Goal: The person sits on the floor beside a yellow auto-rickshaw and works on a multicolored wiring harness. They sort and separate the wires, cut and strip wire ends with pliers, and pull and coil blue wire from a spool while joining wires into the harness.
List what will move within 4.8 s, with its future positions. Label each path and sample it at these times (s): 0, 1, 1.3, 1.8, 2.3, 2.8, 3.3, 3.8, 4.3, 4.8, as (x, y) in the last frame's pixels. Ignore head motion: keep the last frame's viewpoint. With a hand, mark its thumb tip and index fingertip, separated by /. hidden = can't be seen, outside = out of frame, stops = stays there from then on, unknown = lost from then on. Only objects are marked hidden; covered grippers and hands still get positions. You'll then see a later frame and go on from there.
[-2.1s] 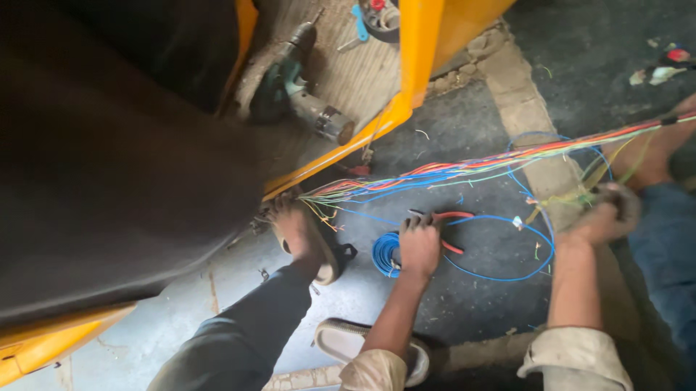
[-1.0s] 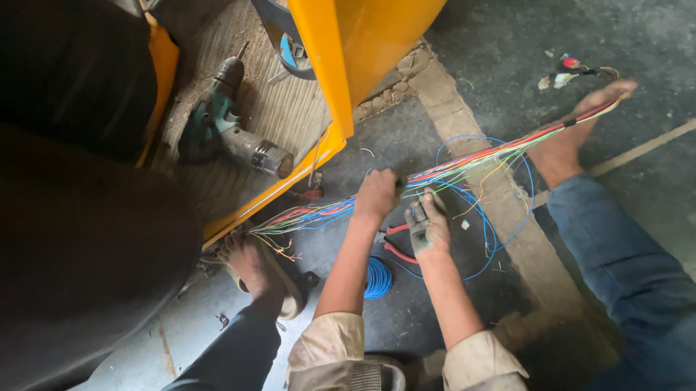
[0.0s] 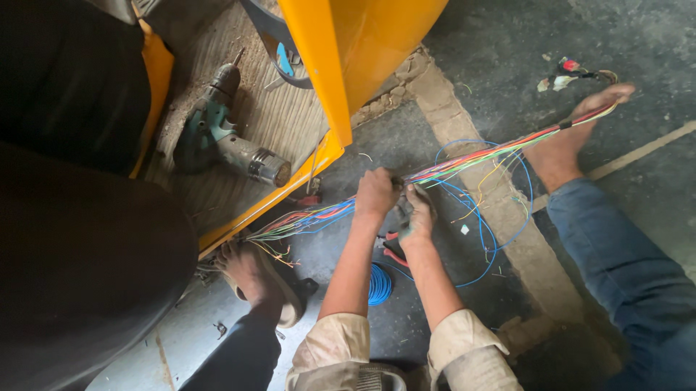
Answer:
red-handled pliers: (391, 247) (391, 247) (391, 247) (391, 247) (391, 247) (395, 245) (419, 238) (424, 220) stops
left hand: (399, 183)/(396, 178) (400, 185)/(397, 179) (399, 190)/(395, 183) (397, 186)/(393, 181) (398, 187)/(394, 186) (399, 194)/(398, 182) (400, 188)/(402, 181) (403, 192)/(402, 184) (405, 198)/(406, 187) (406, 200)/(407, 191)
right hand: (410, 187)/(412, 185) (411, 185)/(407, 179) (408, 188)/(406, 185) (407, 191)/(407, 188) (409, 191)/(403, 184) (397, 261)/(400, 225) (408, 249)/(415, 249) (417, 230)/(412, 230) (417, 227)/(414, 230) (420, 224)/(419, 222)

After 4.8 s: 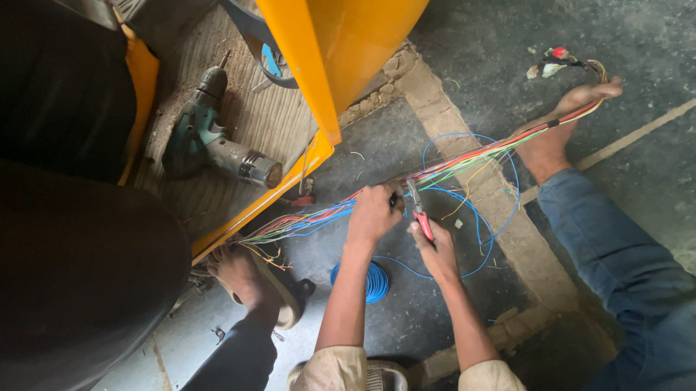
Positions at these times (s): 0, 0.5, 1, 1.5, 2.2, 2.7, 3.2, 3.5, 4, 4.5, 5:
red-handled pliers: (421, 217) (422, 234) (428, 257) (422, 261) (418, 257) (433, 260) (421, 276) (420, 281) (425, 273) (434, 249) (422, 267)
loose strand of blue wire: (483, 230) (485, 235) (488, 240) (489, 243) (487, 246) (489, 248) (489, 248) (490, 249) (488, 247) (489, 248) (488, 237)
left hand: (399, 201)/(399, 192) (399, 219)/(399, 206) (401, 233)/(409, 224) (397, 241)/(402, 236) (399, 235)/(400, 229) (400, 240)/(405, 235) (394, 240)/(392, 245) (388, 242)/(388, 247) (393, 246)/(395, 248) (398, 236)/(378, 245) (399, 234)/(399, 224)
right hand: (414, 225)/(413, 222) (415, 242)/(414, 234) (415, 256)/(412, 249) (412, 262)/(409, 272) (411, 256)/(418, 250) (416, 257)/(419, 253) (416, 260)/(405, 268) (417, 260)/(400, 271) (416, 260)/(407, 272) (410, 252)/(407, 251) (441, 159)/(445, 151)

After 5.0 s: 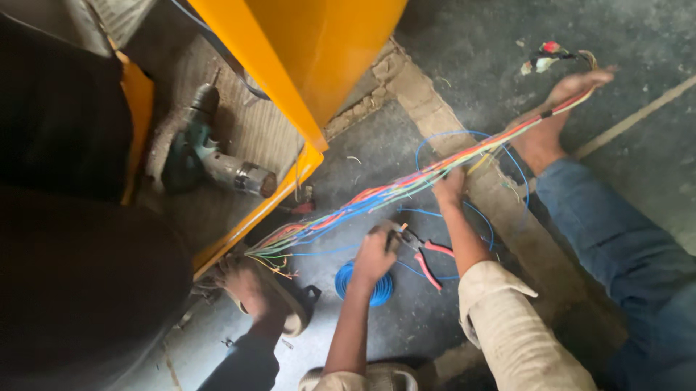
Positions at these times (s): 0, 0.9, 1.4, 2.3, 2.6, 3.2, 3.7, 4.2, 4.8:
multicolored wiring harness: (413, 182) (410, 192) (405, 191) (400, 194) (402, 192) stops
loose strand of blue wire: (487, 235) (482, 244) stops
left hand: (398, 237)/(398, 226) (400, 225)/(402, 215) (400, 238)/(404, 232) (398, 245)/(408, 238) (394, 240)/(404, 233) stops
right hand: (436, 159)/(440, 152) (422, 238)/(426, 230) (413, 247)/(418, 251) (406, 249)/(408, 241) (410, 239)/(415, 232) (403, 239)/(410, 233) (409, 240)/(411, 240) (407, 243)/(403, 246) (408, 247)/(416, 241)

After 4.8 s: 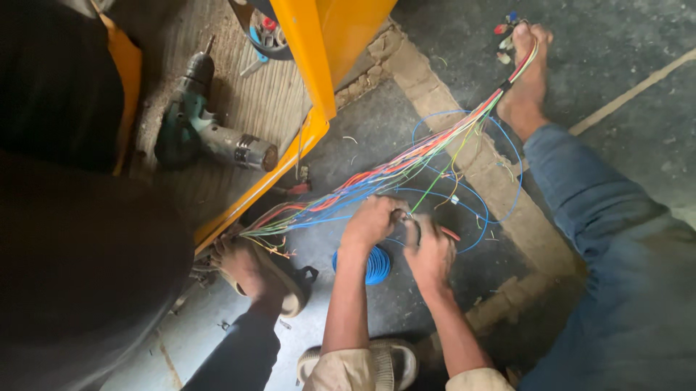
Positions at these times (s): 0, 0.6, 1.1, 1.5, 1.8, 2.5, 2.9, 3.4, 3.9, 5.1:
red-handled pliers: (439, 231) (439, 231) (419, 229) (425, 229) (423, 231) (426, 237) (418, 240) (425, 263) (439, 236) (432, 240)
loose strand of blue wire: (483, 222) (483, 222) (482, 221) (484, 223) (484, 224) (483, 223) (483, 224) (483, 222) (483, 220) (488, 235)
left hand: (399, 215)/(406, 209) (396, 213)/(407, 205) (398, 209)/(404, 200) (398, 203)/(404, 194) (395, 204)/(403, 195) (395, 205)/(404, 197) (397, 207)/(405, 200) (404, 196)/(398, 194) (394, 199)/(397, 189) (407, 200)/(408, 198)
right hand: (410, 225)/(417, 219) (417, 213)/(411, 220) (420, 242)/(434, 232) (428, 254)/(433, 234) (425, 254)/(432, 233) (423, 256)/(433, 241) (421, 245)/(418, 245) (423, 258)/(414, 267) (427, 241)/(443, 244) (440, 243)/(426, 240)

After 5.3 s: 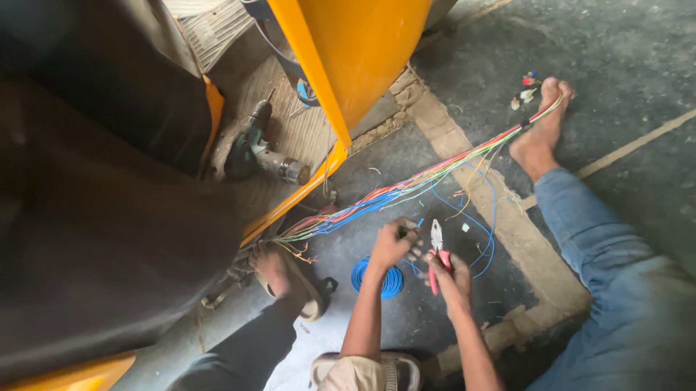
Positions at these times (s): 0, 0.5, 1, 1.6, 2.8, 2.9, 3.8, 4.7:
red-handled pliers: (437, 253) (435, 247) (431, 250) (427, 278) (432, 244) (432, 242) (443, 251) (426, 233)
loose strand of blue wire: (489, 252) (492, 251) (493, 253) (494, 253) (496, 252) (496, 252) (490, 251) (443, 283)
left hand: (415, 232)/(416, 231) (420, 237)/(419, 233) (414, 243)/(415, 242) (410, 251)/(409, 256) (416, 241)/(417, 239) (417, 240)/(419, 239) (427, 246)/(425, 246) (433, 229)/(433, 224)
right hand: (430, 255)/(429, 252) (429, 254)/(437, 250) (427, 258)/(431, 258) (433, 268)/(421, 277) (425, 256)/(435, 243) (425, 255)/(435, 242) (437, 262)/(434, 263) (475, 223)/(480, 215)

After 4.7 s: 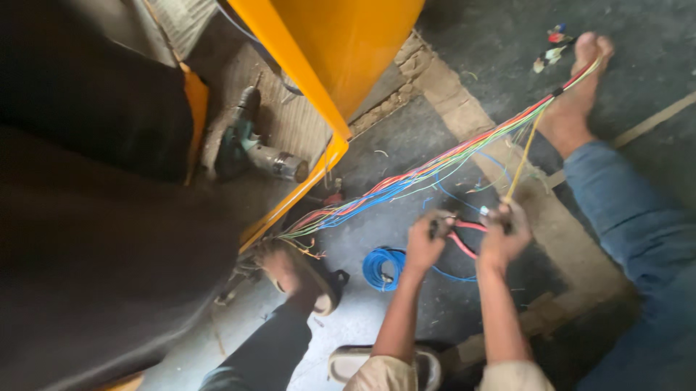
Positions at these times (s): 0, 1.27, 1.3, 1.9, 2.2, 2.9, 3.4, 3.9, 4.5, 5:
multicolored wiring harness: (435, 169) (426, 175) (426, 175) (423, 176) (419, 177) (415, 176) (414, 174) (417, 175) (416, 176) (422, 173)
loose strand of blue wire: (462, 278) (499, 280) (499, 280) (501, 275) (493, 280) (505, 219) (500, 229) (502, 235) stops
left hand: (449, 220)/(449, 215) (507, 255)/(510, 246) (507, 255)/(510, 246) (524, 248)/(524, 243) (519, 250)/(522, 243) (521, 258)/(528, 251) (531, 259)/(539, 247) (541, 267)/(553, 255) (535, 265)/(547, 255) (534, 268)/(552, 258)
right hand: (495, 211)/(500, 201) (523, 265)/(520, 255) (523, 265)/(518, 254) (546, 250)/(544, 246) (535, 259)/(530, 248) (541, 253)/(550, 250) (555, 266)/(565, 265) (563, 278)/(582, 263) (569, 277)/(578, 277) (569, 277)/(577, 274)

